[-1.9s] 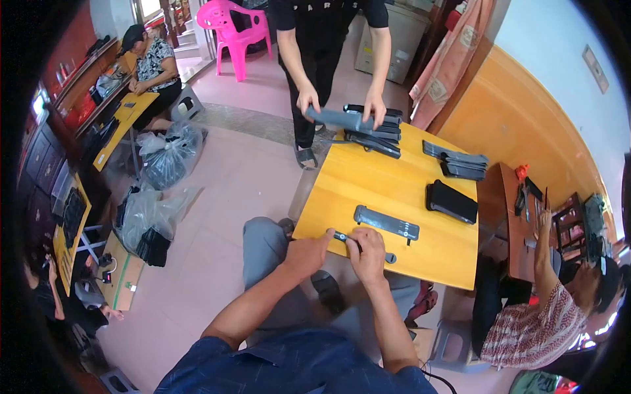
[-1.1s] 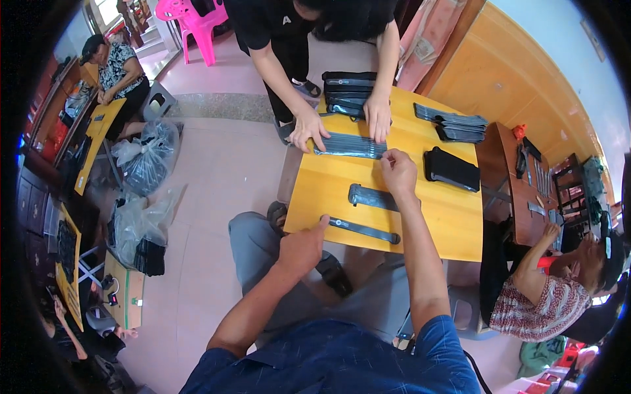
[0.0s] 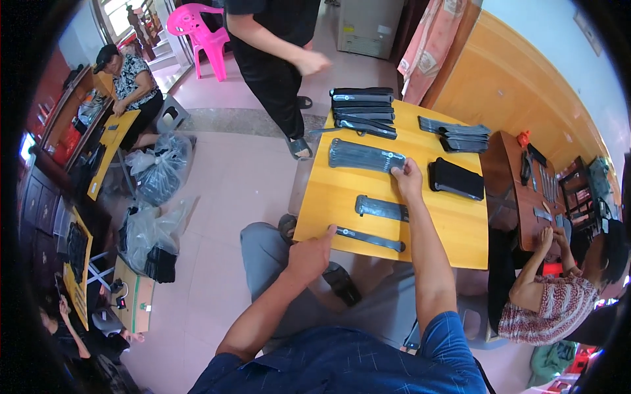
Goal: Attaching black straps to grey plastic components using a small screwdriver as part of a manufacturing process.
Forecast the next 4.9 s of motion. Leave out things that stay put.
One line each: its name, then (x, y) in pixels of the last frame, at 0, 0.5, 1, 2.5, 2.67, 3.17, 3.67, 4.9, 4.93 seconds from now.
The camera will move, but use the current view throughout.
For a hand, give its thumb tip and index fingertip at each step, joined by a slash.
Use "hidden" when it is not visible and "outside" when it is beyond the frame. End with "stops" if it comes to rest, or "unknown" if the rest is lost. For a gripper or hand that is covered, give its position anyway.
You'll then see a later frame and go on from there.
right hand: (391, 169)/(395, 165) (393, 166)/(396, 161) (393, 167)/(395, 162) (405, 169)/(405, 159) (406, 172)/(407, 161) (410, 173)/(412, 162) stops

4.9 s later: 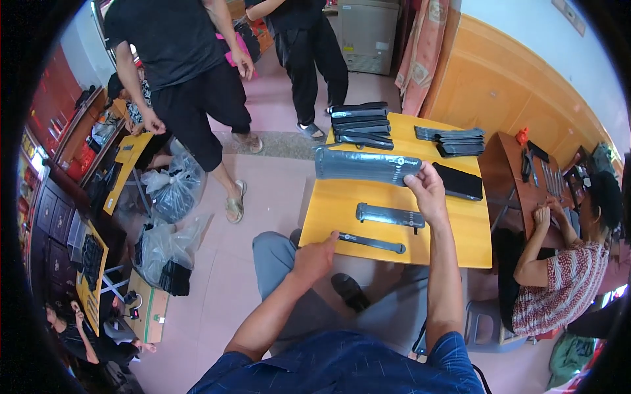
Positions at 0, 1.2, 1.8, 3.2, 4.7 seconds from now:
flat bundle of grey-black straps with white logos: (368, 166) (343, 174) (346, 153) (340, 147) (436, 192)
right hand: (405, 177)/(406, 169) (382, 182)/(382, 176) (388, 166)/(385, 165) (386, 162)/(383, 159) (425, 195)/(425, 189)

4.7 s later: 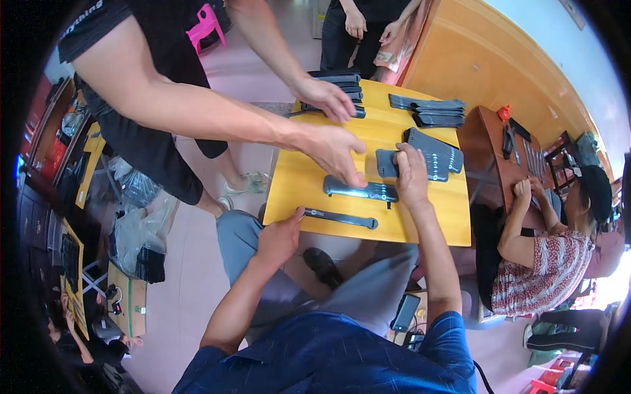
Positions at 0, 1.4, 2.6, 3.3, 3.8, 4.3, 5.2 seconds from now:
flat bundle of grey-black straps with white logos: (411, 164) (379, 139) stops
right hand: (399, 167)/(399, 160) (388, 179)/(387, 173) (335, 214)/(334, 211) unknown

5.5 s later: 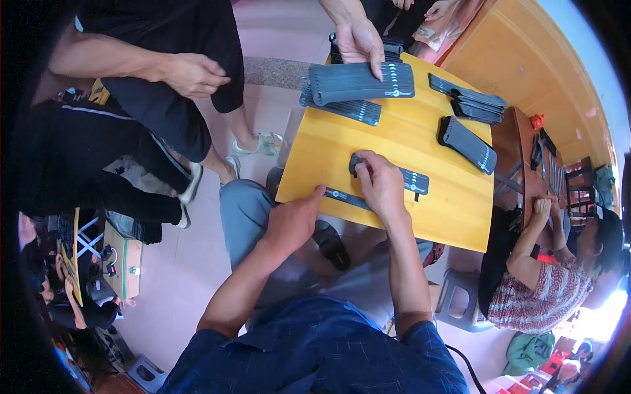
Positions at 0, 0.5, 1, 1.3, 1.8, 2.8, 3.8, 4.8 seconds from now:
right hand: (362, 165)/(362, 154) (356, 138)/(360, 133) (358, 131)/(367, 117) (359, 133)/(365, 119) (359, 128)/(366, 124) (348, 122)/(355, 113) (331, 196)/(335, 193) (327, 196)/(333, 192)

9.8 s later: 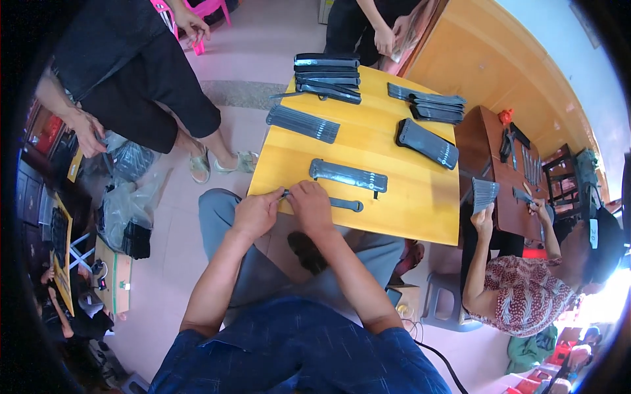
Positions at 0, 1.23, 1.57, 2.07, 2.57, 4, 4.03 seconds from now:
single black strap with white logo: (322, 200) (324, 200) (323, 200) (325, 206) (304, 224) (297, 210) (298, 209)
left hand: (275, 203)/(281, 192) (274, 196)/(285, 192) (276, 197)/(288, 193) (273, 204)/(274, 202) (291, 223)/(288, 223) (228, 198)/(238, 216) (224, 195)/(235, 214)
right hand: (290, 196)/(295, 193) (294, 193)/(295, 192) (296, 194)/(297, 192) (299, 193)/(301, 194) (298, 223)/(300, 225) (462, 216)/(451, 216) (468, 217)/(457, 217)

